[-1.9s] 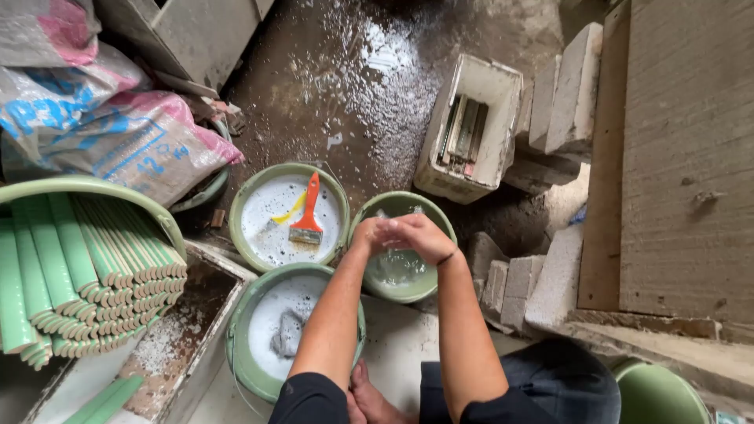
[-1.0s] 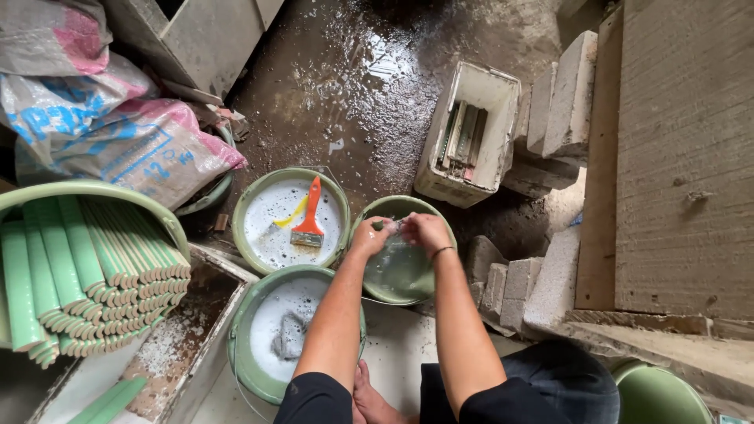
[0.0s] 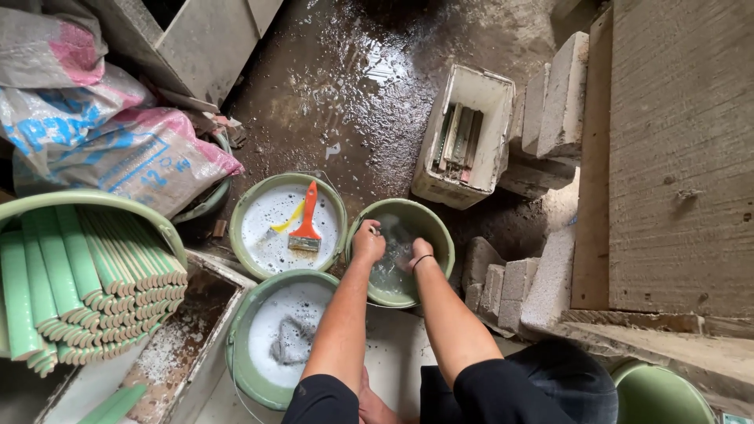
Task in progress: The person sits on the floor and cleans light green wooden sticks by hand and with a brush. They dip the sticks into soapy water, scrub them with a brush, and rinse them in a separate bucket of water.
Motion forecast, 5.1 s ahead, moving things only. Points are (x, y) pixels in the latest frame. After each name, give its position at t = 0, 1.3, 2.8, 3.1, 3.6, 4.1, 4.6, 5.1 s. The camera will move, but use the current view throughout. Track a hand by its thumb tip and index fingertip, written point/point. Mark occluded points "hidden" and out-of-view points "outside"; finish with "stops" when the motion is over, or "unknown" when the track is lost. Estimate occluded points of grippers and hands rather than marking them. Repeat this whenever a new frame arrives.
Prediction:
light green stick: (377, 232) (403, 195) (388, 235) (384, 241) (383, 233) (387, 235) (385, 236) (380, 234)
left hand: (382, 237)/(380, 227) (391, 189)/(372, 170) (389, 240)/(395, 234) (391, 239)/(396, 237) (386, 236)/(384, 226) (390, 239)/(400, 225) (391, 243)/(392, 225) (380, 242)/(390, 230)
right hand: (413, 240)/(410, 240) (440, 205)/(438, 200) (413, 238)/(412, 238) (396, 220)/(386, 226) (405, 236)/(399, 235) (408, 225)/(408, 228) (396, 215)/(390, 224) (392, 228)/(386, 233)

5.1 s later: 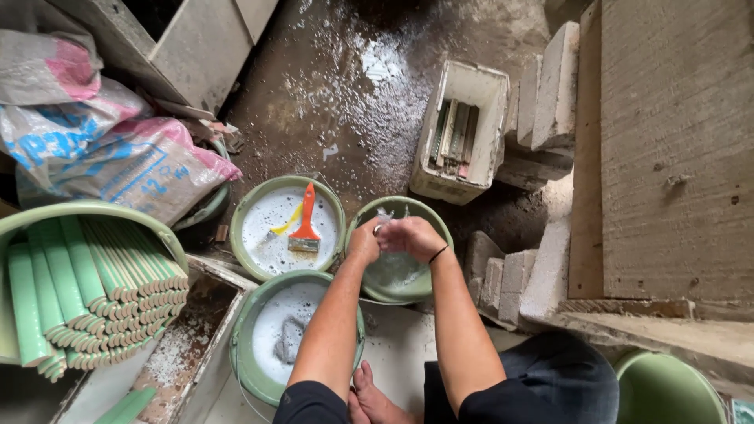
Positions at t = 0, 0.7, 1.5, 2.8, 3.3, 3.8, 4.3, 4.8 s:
light green stick: (377, 231) (371, 226) (378, 227) (383, 232) (372, 228) (413, 193) (383, 246) (368, 242)
left hand: (377, 238)/(386, 226) (376, 238)/(372, 218) (382, 234)/(382, 220) (387, 240)/(386, 231) (382, 232)/(381, 222) (431, 190)/(439, 175) (385, 243)/(388, 238) (377, 237)/(375, 228)
right hand: (388, 224)/(382, 229) (384, 219)/(377, 224) (388, 213)/(383, 214) (390, 223)/(387, 225) (386, 217)/(380, 218) (467, 197)/(457, 175) (393, 220)/(393, 209) (397, 226)/(394, 218)

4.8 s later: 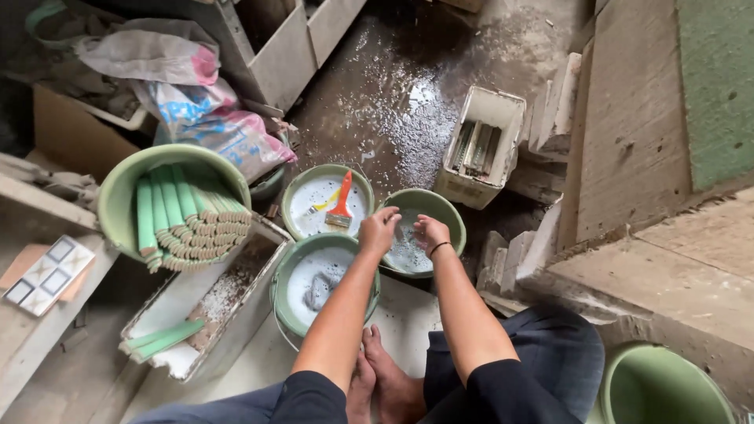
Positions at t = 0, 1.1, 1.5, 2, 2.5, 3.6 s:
light green stick: (392, 220) (409, 222) (431, 182) (409, 245) (406, 246) (217, 211)
left hand: (401, 215)/(399, 210) (416, 225)/(423, 215) (440, 178)/(452, 163) (410, 243)/(418, 234) (407, 250)/(409, 245) (234, 202)/(223, 205)
right hand: (420, 221)/(418, 215) (407, 192)/(401, 194) (476, 158)/(466, 147) (426, 206)/(428, 197) (416, 215)/(416, 208) (417, 212)/(415, 206)

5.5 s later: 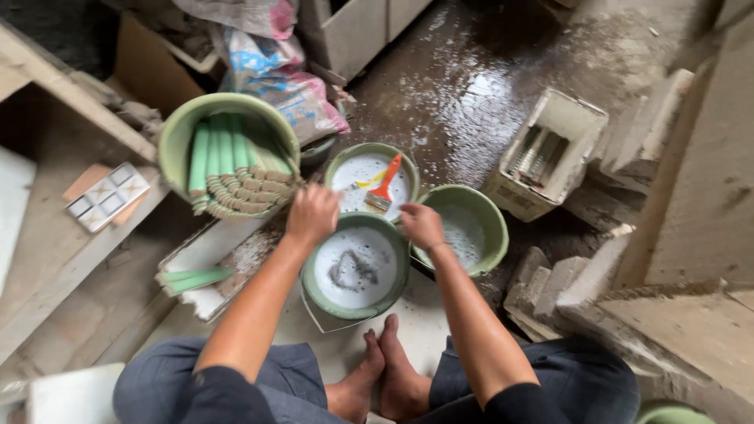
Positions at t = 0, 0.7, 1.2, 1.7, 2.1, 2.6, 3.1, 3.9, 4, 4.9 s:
orange-handled paintbrush: (384, 186) (384, 186) (384, 186) (384, 186) (384, 186) (390, 173) (370, 174) stops
yellow-handled paintbrush: (368, 183) (368, 183) (368, 183) (368, 183) (363, 176) (373, 164) (369, 159) (374, 176) (374, 172) (470, 214)
left hand: (338, 205)/(338, 199) (381, 290)/(385, 283) (333, 249)/(344, 240) (338, 229)/(346, 223) (359, 181)/(360, 180) (362, 177)/(364, 179) (366, 171)/(362, 157) (363, 193)/(360, 199) (362, 195)/(354, 201) (361, 196)/(356, 204)

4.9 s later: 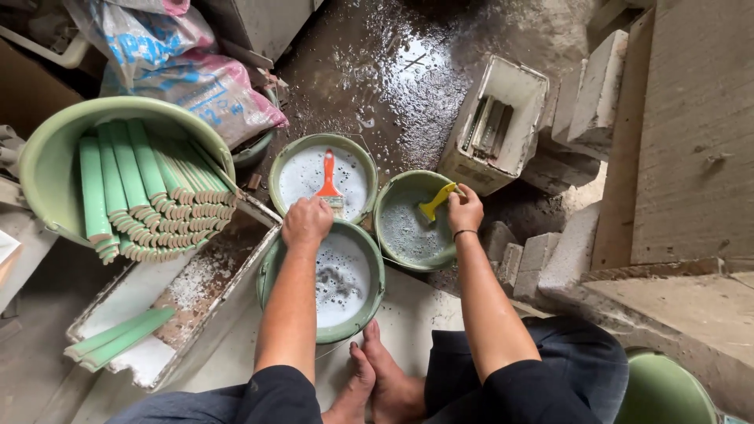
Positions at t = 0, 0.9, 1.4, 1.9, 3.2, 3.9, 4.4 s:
orange-handled paintbrush: (329, 183) hidden hidden (333, 198) (325, 198) stops
small bunch of light green sticks: (121, 337) (121, 337) (121, 337) (121, 337) (137, 325) (159, 326) (274, 222)
left hand: (322, 206)/(317, 214) (325, 204)/(320, 211) (324, 208)/(320, 218) (322, 208)/(319, 212) (137, 319)/(129, 324) (121, 349)/(128, 354) (252, 235)/(251, 235)
right hand: (453, 194)/(460, 185) (315, 190)/(315, 189) (324, 215)/(322, 210) (323, 169)/(314, 162) (300, 262)/(292, 257) (310, 245)/(302, 239) (339, 179)/(331, 170)

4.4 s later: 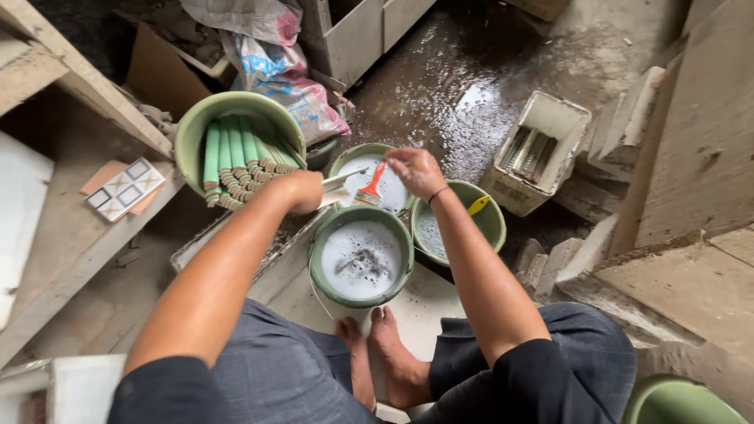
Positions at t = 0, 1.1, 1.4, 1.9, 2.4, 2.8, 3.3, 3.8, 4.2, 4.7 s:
orange-handled paintbrush: (373, 186) (368, 191) (370, 201) (370, 201) (383, 178) (375, 169) (390, 167) (390, 159) (384, 167) (389, 138)
left hand: (314, 196)/(313, 199) (350, 151)/(352, 151) (351, 159)/(351, 154) (353, 158)/(351, 154) (351, 179)/(351, 181) (354, 194)/(354, 198) (374, 168)/(371, 167) (372, 180)/(366, 183) (376, 193)/(376, 194) (372, 174)/(373, 166)
right hand: (386, 160)/(381, 154) (370, 183)/(385, 176) (362, 189)/(361, 178) (380, 203)/(377, 198) (397, 178)/(395, 176) (373, 181)/(372, 170) (387, 180)/(389, 171) (384, 170)/(390, 170) (379, 186)/(383, 180) (388, 154)/(387, 144)

